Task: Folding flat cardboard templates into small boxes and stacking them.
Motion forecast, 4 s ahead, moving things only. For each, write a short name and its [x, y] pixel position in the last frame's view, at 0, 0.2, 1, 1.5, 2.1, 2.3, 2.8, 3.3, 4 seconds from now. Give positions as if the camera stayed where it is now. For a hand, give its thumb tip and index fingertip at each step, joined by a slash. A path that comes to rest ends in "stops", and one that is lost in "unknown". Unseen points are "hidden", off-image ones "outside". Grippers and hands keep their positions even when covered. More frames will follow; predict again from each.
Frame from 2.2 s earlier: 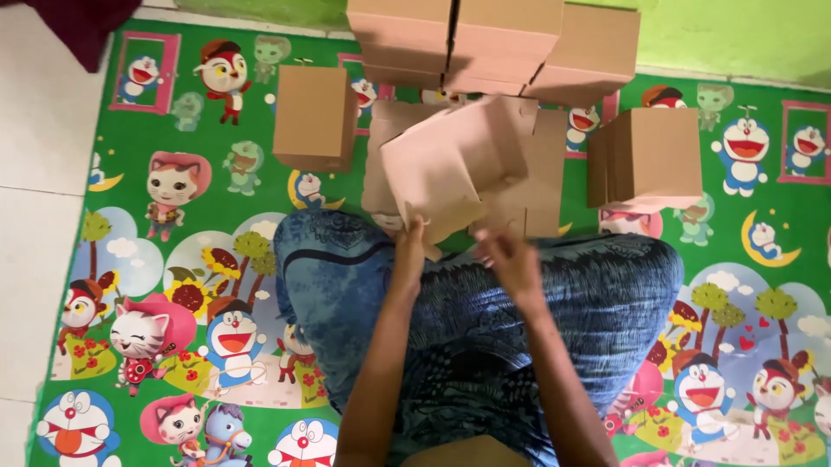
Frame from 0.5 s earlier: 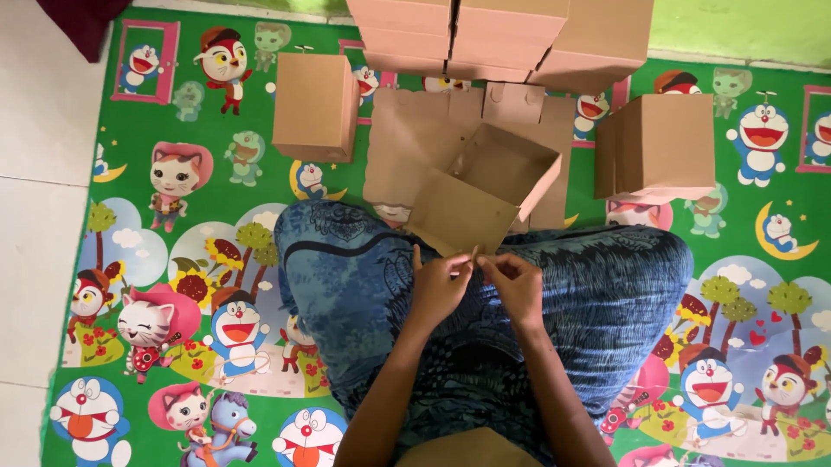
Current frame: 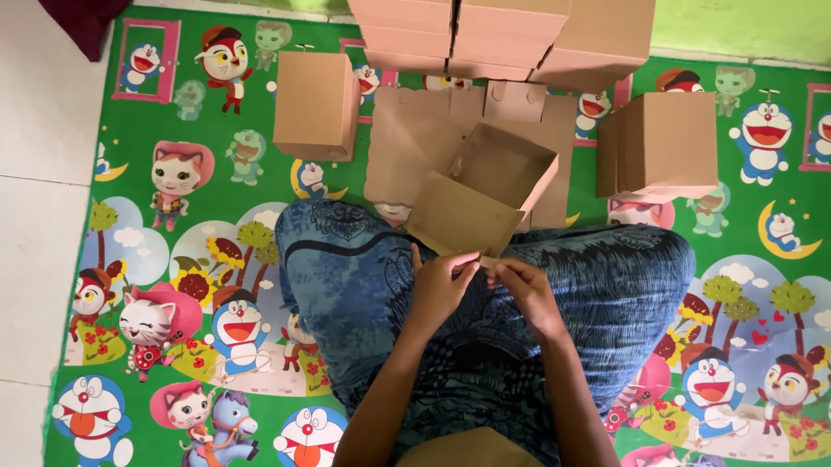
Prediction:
small brown cardboard box with hinged lid: [482, 193] [479, 192] [481, 199] [488, 203] [497, 134] [472, 169] [473, 181] [474, 171] [477, 136]
left hand: [475, 265]/[480, 251] [476, 261]/[482, 246] [487, 266]/[488, 254] [468, 255]/[471, 256] [457, 177]/[423, 149] [447, 206]/[418, 185] [429, 223]/[423, 212] [440, 181]/[428, 181] [442, 122]/[438, 58]
right hand: [495, 265]/[484, 269] [496, 267]/[489, 267] [494, 257]/[486, 265] [538, 221]/[534, 191] [488, 211]/[477, 198] [503, 222]/[531, 177] [501, 229]/[508, 235] [508, 191]/[518, 192] [522, 120]/[544, 64]

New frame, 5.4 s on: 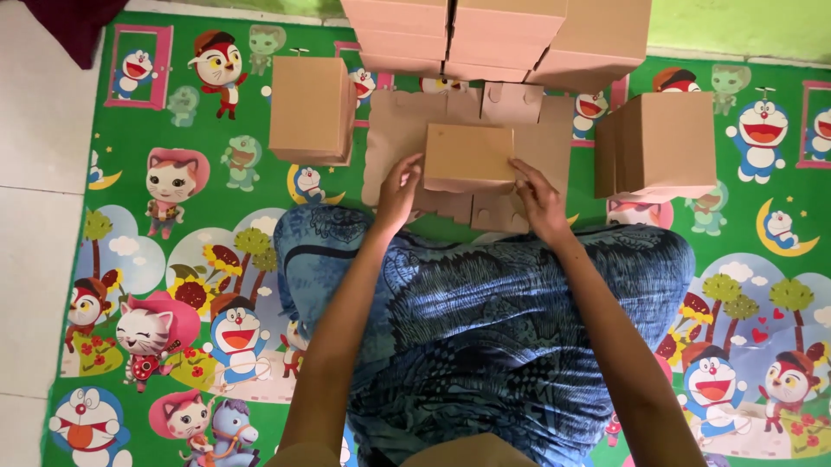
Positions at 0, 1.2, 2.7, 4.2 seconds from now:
small brown cardboard box with hinged lid: [470, 158] [520, 148] [608, 19] [608, 19]
left hand: [417, 169]/[421, 154] [455, 166]/[447, 141] [431, 191]/[376, 164] [432, 194]/[377, 164]
right hand: [522, 181]/[512, 161] [551, 179]/[556, 142] [548, 177]/[576, 170] [528, 189]/[567, 146]

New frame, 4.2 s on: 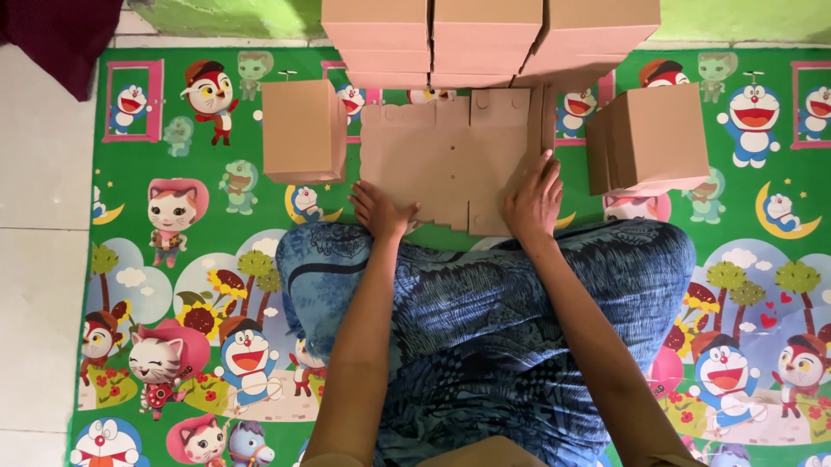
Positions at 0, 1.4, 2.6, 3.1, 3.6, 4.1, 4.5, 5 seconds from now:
left hand: [419, 206]/[361, 181] [387, 189]/[357, 180] [390, 190]/[361, 182] [393, 187]/[360, 179] [391, 187]/[360, 180] [394, 185]/[362, 179] [398, 181]/[355, 176] [428, 202]/[362, 173]
right hand: [513, 197]/[549, 153] [492, 155]/[498, 126] [485, 164]/[482, 140] [490, 191]/[485, 162] [487, 227]/[483, 201] [489, 157]/[493, 140] [493, 225]/[504, 209] [503, 216]/[528, 187]

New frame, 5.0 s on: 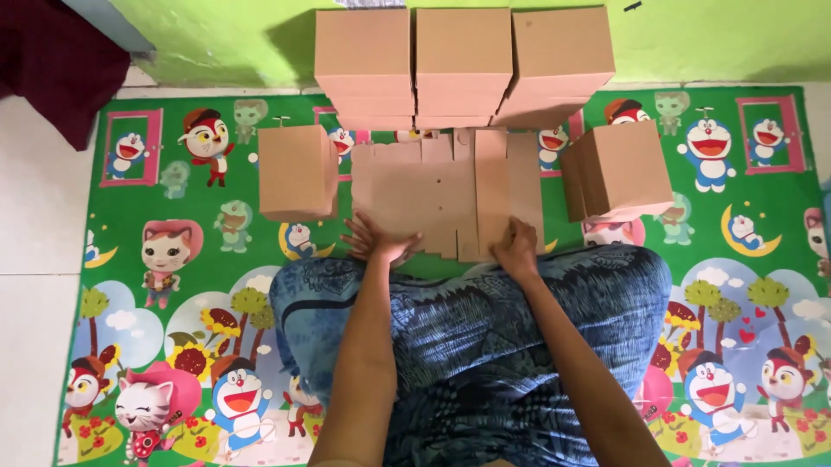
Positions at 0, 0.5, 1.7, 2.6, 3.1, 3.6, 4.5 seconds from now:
flat die-cut cardboard template: [440, 196] [438, 197] [418, 211] [406, 194] [444, 191] stops
left hand: [419, 236]/[355, 210] [419, 237]/[357, 212] [414, 239]/[356, 221] [406, 230]/[344, 212] [447, 237]/[437, 224] [396, 219]/[385, 205] [390, 228]/[347, 213]
right hand: [491, 247]/[513, 219] [478, 229]/[477, 206] [426, 176]/[418, 151] [426, 289]/[412, 258] [489, 266]/[485, 240] [497, 245]/[502, 207] [499, 245]/[505, 210]

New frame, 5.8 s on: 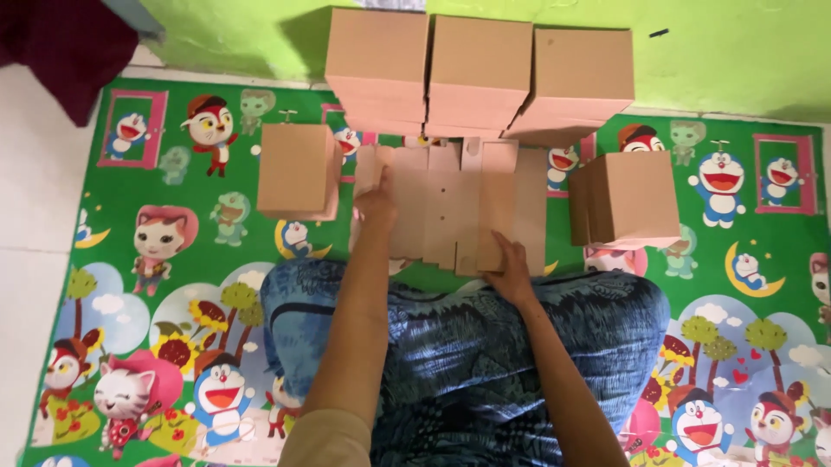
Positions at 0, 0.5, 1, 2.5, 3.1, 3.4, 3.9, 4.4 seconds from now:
flat die-cut cardboard template: [443, 205] [444, 207] [442, 211] [472, 198] [476, 197] [473, 205] [478, 198] [445, 199]
left hand: [391, 201]/[388, 172] [381, 203]/[383, 167] [374, 264]/[373, 252] [463, 227]/[461, 205] [490, 186]/[486, 148] [466, 263]/[461, 240] [462, 275]/[460, 278] [464, 277]/[459, 257]
right hand: [482, 273]/[493, 232] [487, 282]/[489, 225] [482, 276]/[488, 229] [485, 257]/[473, 219] [488, 249]/[479, 219] [490, 259]/[478, 226] [483, 243]/[505, 213] [504, 260]/[517, 238]

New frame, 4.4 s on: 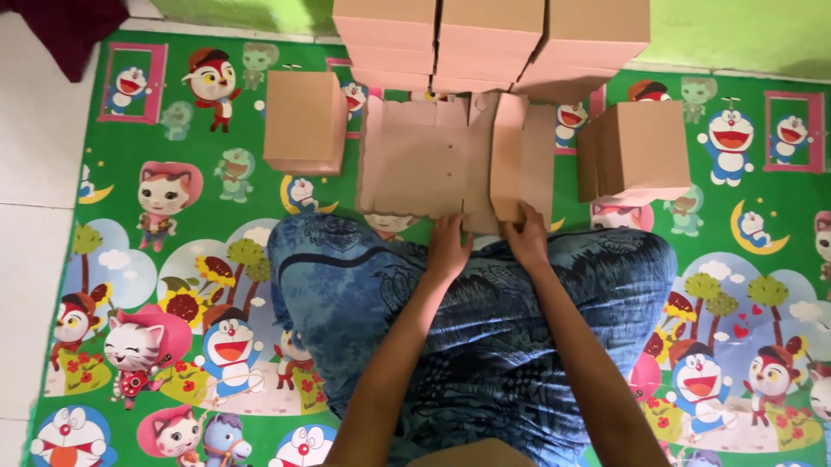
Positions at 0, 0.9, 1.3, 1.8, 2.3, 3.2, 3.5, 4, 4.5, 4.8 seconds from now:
left hand: [469, 235]/[465, 216] [487, 187]/[482, 156] [474, 191]/[469, 156] [471, 189]/[469, 174] [436, 210]/[467, 172] [459, 190]/[472, 176] [436, 209]/[464, 185] [450, 159]/[453, 167] [425, 189]/[436, 159] [394, 211]/[418, 174]
right hand: [508, 221]/[521, 200] [551, 199]/[531, 197] [489, 221]/[505, 192] [487, 223]/[511, 194] [462, 230]/[472, 189] [458, 229]/[469, 189] [459, 229]/[468, 190] [440, 227]/[463, 183] [431, 229]/[441, 183] [430, 234]/[437, 189]

